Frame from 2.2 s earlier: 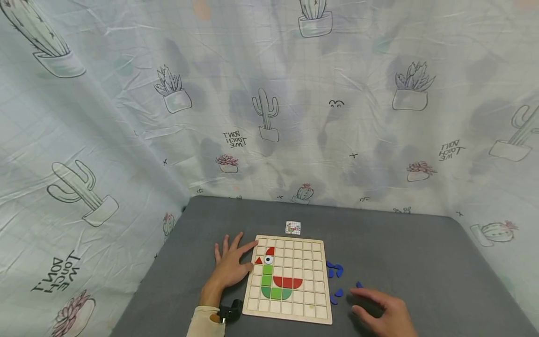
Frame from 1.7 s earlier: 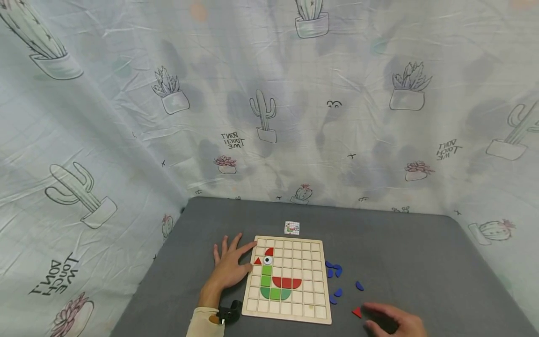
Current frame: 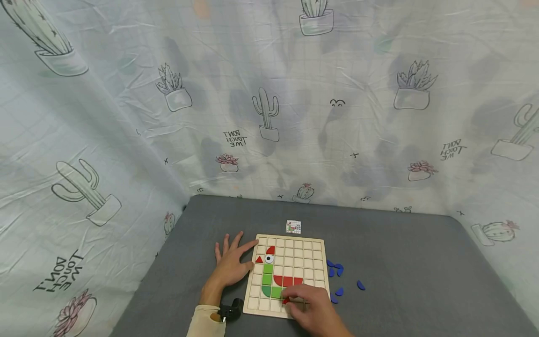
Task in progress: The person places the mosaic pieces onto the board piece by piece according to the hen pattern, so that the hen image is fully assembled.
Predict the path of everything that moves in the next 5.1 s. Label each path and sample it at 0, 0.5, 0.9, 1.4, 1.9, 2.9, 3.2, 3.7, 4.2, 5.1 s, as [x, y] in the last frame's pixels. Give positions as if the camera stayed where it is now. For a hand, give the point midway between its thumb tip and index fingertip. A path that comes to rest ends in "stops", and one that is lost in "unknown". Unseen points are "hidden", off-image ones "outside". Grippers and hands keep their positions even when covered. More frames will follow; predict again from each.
red triangle piece: [286, 301] [275, 302] [275, 305] stops
blue semicircle piece: [360, 285] [360, 285] [360, 285] [360, 285] [360, 285] [360, 285] [360, 283] [352, 280] [314, 274] [297, 273]
right hand: [282, 305] [268, 308] [268, 310] [269, 315] [305, 300] [367, 296] [359, 287] [350, 282] [313, 277] [292, 276]

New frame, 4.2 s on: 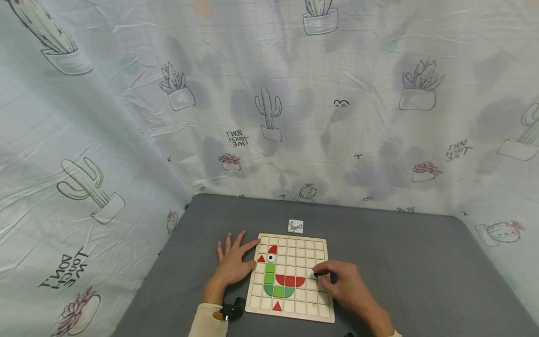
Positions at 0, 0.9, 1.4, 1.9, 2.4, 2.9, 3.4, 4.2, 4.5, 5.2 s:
blue semicircle piece: [317, 274] [299, 273] stops
blue semicircle piece: hidden hidden hidden hidden [342, 292] [339, 288] [326, 270] [309, 264] stops
right hand: [315, 277] [294, 276] [297, 275] [326, 278] [341, 295] [337, 292] [321, 274] [305, 267] [304, 267] [332, 277]

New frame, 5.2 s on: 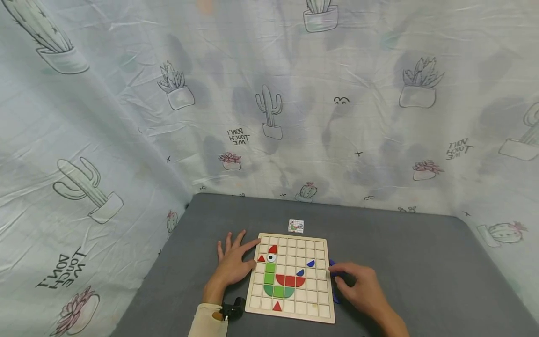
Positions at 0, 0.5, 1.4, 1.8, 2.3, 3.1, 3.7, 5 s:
blue semicircle piece: [336, 300] [336, 300] [335, 294] [326, 279] [310, 274] stops
blue semicircle piece: [340, 266] [340, 266] [340, 266] hidden hidden hidden [340, 268] [351, 287]
right hand: [331, 277] [338, 297] [331, 297] [323, 283] [306, 279] [312, 277] [338, 272] [352, 293]

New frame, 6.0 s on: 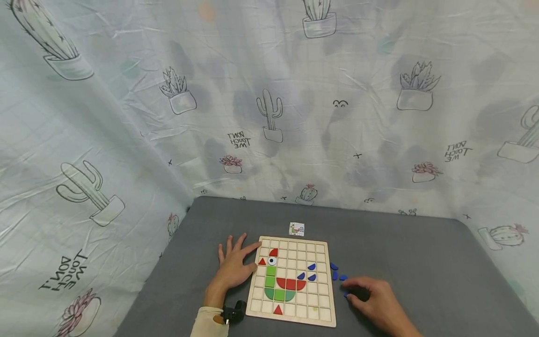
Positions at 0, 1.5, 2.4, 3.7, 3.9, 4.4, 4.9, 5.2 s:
blue semicircle piece: [346, 288] [311, 287] stops
blue semicircle piece: [334, 267] [334, 267] [334, 267] [333, 267] [333, 267] [322, 265] stops
right hand: [342, 295] [306, 292] [326, 284] [338, 274] [334, 270] [317, 268] stops

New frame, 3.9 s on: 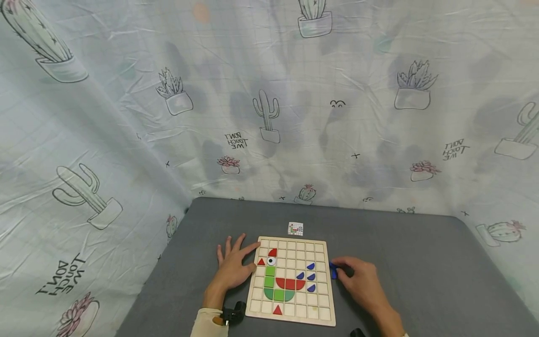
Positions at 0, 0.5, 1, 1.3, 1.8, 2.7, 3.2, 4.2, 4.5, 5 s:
blue semicircle piece: [333, 266] [321, 264] stops
blue semicircle piece: [334, 274] [334, 274] [334, 274] [334, 274] [334, 274] [334, 274] [334, 274] [321, 276] stops
right hand: [334, 269] [317, 267] [315, 269] [316, 269] [326, 264] [358, 280] [333, 278] [318, 279] [330, 270] [330, 275]

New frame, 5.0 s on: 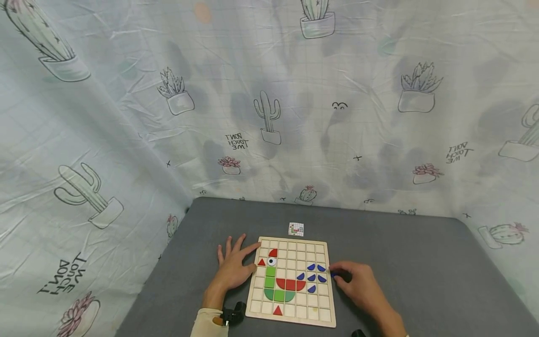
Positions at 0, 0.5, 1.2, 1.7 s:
blue semicircle piece: [335, 273] [340, 278] [323, 287] [321, 289]
right hand: [330, 276] [334, 282] [318, 291] [317, 294]

